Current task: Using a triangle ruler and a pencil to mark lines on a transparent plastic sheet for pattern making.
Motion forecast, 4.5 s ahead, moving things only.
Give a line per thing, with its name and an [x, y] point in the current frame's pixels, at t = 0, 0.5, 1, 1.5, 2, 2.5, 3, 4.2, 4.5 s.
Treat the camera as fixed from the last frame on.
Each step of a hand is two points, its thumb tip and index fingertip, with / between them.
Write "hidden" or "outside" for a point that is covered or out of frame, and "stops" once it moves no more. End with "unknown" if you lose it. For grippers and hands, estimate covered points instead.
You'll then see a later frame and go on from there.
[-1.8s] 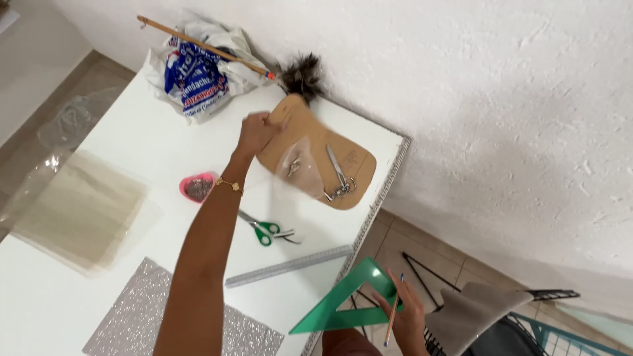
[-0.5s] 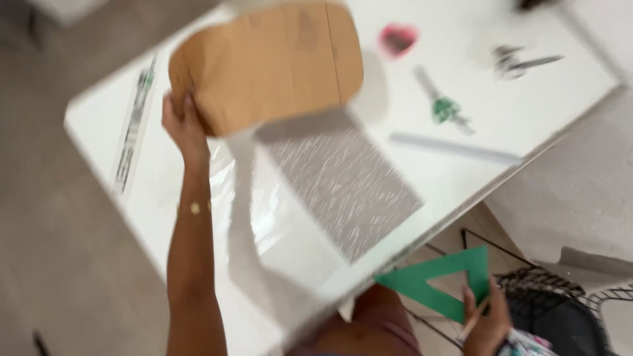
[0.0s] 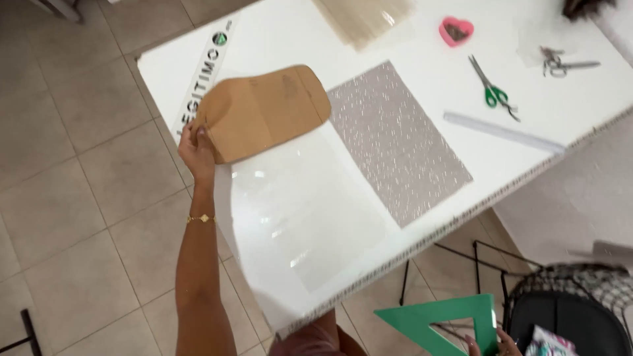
brown cardboard pattern piece: [262, 113] [259, 101] [253, 68] [269, 71] [284, 46] [281, 41] stops
green triangle ruler: [457, 311] outside [293, 302] [243, 230] [240, 138] [292, 91] [293, 93] [303, 270] [311, 253]
orange pencil with blue end: [495, 349] outside outside [271, 253] [250, 165] [307, 107] [312, 104] [305, 302] [322, 279]
left hand: [199, 128]/[202, 120] [186, 114]/[193, 97] [168, 23]/[172, 27] [274, 95]/[287, 78] [287, 66]/[303, 51] [281, 60]/[297, 53] [281, 67]/[297, 54] [274, 191]/[294, 191] [269, 183]/[288, 181]

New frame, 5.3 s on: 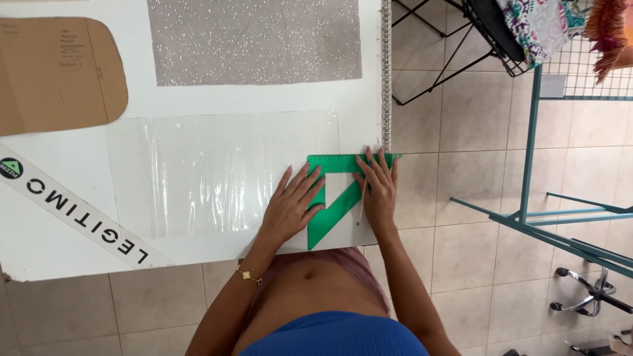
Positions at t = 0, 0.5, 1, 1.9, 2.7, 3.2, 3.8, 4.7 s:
orange pencil with blue end: [363, 196] [362, 198] [363, 198] [377, 202] [339, 147] [380, 126] [362, 146] [338, 151]
right hand: [355, 173]/[355, 157] [354, 173]/[353, 159] [354, 173]/[353, 158] [371, 165]/[380, 147] [314, 148]/[315, 152] [355, 122]/[350, 131] [335, 137]/[332, 137] [313, 149]/[320, 156]

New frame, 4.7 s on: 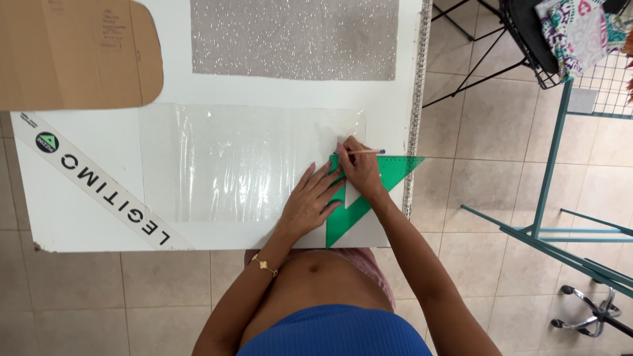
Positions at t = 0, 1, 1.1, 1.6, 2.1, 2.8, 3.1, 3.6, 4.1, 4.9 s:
green triangle ruler: [359, 187] [363, 170] [364, 158] [365, 152] [362, 151] [362, 153] [360, 153] [360, 151] [362, 153] [356, 230]
orange pencil with blue end: [362, 151] [381, 183] [383, 171] [383, 166] [383, 165] [382, 120] [366, 107] [363, 109] [371, 157] [373, 234]
left hand: [344, 201]/[346, 182] [348, 207]/[353, 182] [348, 206]/[353, 180] [337, 172]/[344, 145] [340, 175]/[341, 145] [338, 175]/[338, 147] [338, 175]/[337, 147] [338, 175]/[337, 146] [337, 168]/[336, 135] [329, 205]/[336, 185]
right hand: [337, 148]/[343, 155] [360, 176]/[374, 148] [360, 166]/[375, 136] [364, 159]/[377, 132] [360, 161]/[375, 134] [361, 108]/[344, 113] [340, 105]/[340, 116] [337, 105]/[339, 118] [358, 142]/[359, 122] [344, 233]/[371, 203]

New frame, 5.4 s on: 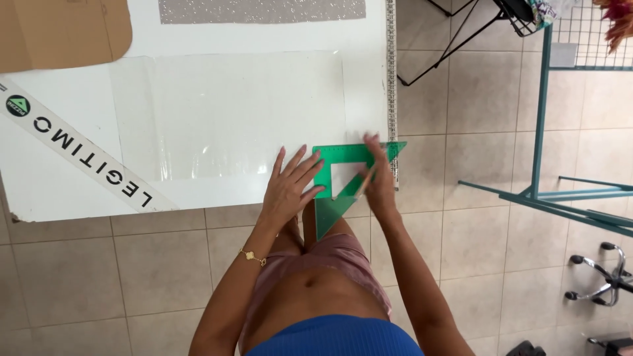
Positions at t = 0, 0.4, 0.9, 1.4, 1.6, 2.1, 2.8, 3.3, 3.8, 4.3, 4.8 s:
green triangle ruler: [344, 177] [344, 177] [342, 176] [344, 175] [345, 181] [346, 195] [347, 195] [345, 195] [344, 195] [347, 197] [288, 123]
orange pencil with blue end: [366, 181] [346, 135] [346, 135] [382, 156] [374, 173] [372, 190] [380, 192] [346, 153] [346, 154] [376, 137] [374, 132]
left hand: [327, 187]/[327, 161] [326, 186]/[325, 162] [325, 186]/[323, 162] [325, 185]/[325, 160] [328, 190]/[327, 164] [329, 207]/[328, 181] [328, 206]/[327, 181] [327, 206]/[326, 181] [326, 204]/[326, 181] [333, 213]/[355, 211] [282, 155]/[302, 133]
right hand: [352, 166]/[368, 140] [319, 133]/[319, 144] [325, 133]/[324, 144] [372, 126]/[356, 120] [352, 171]/[360, 151] [352, 188]/[360, 166] [367, 177]/[375, 157] [320, 151]/[322, 163] [320, 152]/[322, 163] [353, 128]/[344, 127] [365, 109]/[360, 87]

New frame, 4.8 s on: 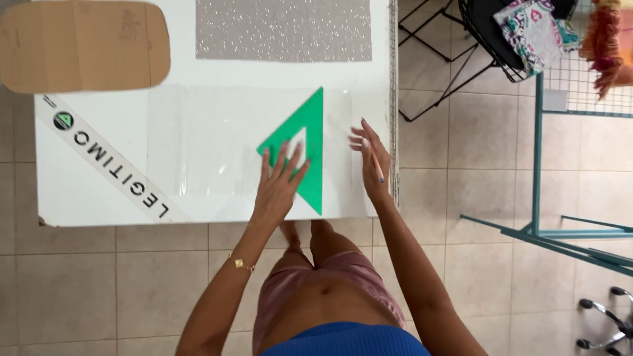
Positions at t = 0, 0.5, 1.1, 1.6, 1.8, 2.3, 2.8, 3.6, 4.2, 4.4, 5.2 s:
green triangle ruler: [299, 150] [298, 148] [296, 144] [297, 143] [298, 144] [298, 144] [298, 145] [300, 145] [298, 145] [298, 145] [276, 155]
orange pencil with blue end: [376, 161] [348, 98] [343, 103] [342, 106] [341, 106] [341, 108] [344, 156] [370, 159] [339, 114] [338, 114] [350, 149]
left hand: [291, 179]/[311, 160] [315, 145]/[315, 120] [315, 142]/[315, 118] [316, 143]/[316, 117] [317, 143]/[316, 118] [317, 144]/[317, 119] [317, 145]/[316, 119] [317, 144]/[317, 119] [317, 144]/[316, 119] [317, 145]/[316, 119] [263, 149]/[271, 127]
right hand: [367, 140]/[363, 121] [335, 87]/[330, 97] [331, 92]/[329, 102] [329, 95]/[328, 105] [330, 95]/[328, 103] [328, 96]/[328, 106] [330, 142]/[330, 152] [347, 147]/[345, 158] [330, 100]/[324, 100] [329, 100]/[323, 100] [343, 144]/[336, 132]

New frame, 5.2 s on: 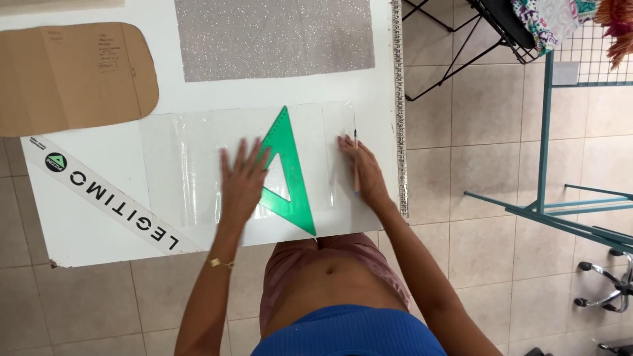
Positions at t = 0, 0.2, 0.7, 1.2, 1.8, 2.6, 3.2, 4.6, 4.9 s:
brown cardboard pattern piece: [75, 79] [75, 79] [75, 79] [75, 79] [75, 79] [80, 81] [98, 75] [72, 71] [72, 71]
green triangle ruler: [280, 176] [269, 175] [303, 188] [321, 188] [324, 177] [226, 131] [161, 117] [158, 114] [158, 113]
orange pencil with blue end: [356, 164] [351, 164] hidden hidden hidden [253, 109] [182, 99] [231, 87] [237, 83]
left hand: [265, 168]/[271, 147] [237, 176]/[230, 150] [245, 181]/[232, 156] [249, 183]/[234, 161] [326, 239]/[340, 235] [109, 126]/[89, 100] [119, 114]/[111, 86] [135, 119]/[119, 88] [134, 118]/[118, 87]
right hand: [348, 159]/[340, 146] [348, 152]/[345, 139] [296, 202]/[300, 176] [339, 159]/[351, 124] [345, 152]/[349, 128] [241, 116]/[231, 98] [171, 100]/[164, 90] [218, 80]/[221, 69] [223, 73]/[226, 68]

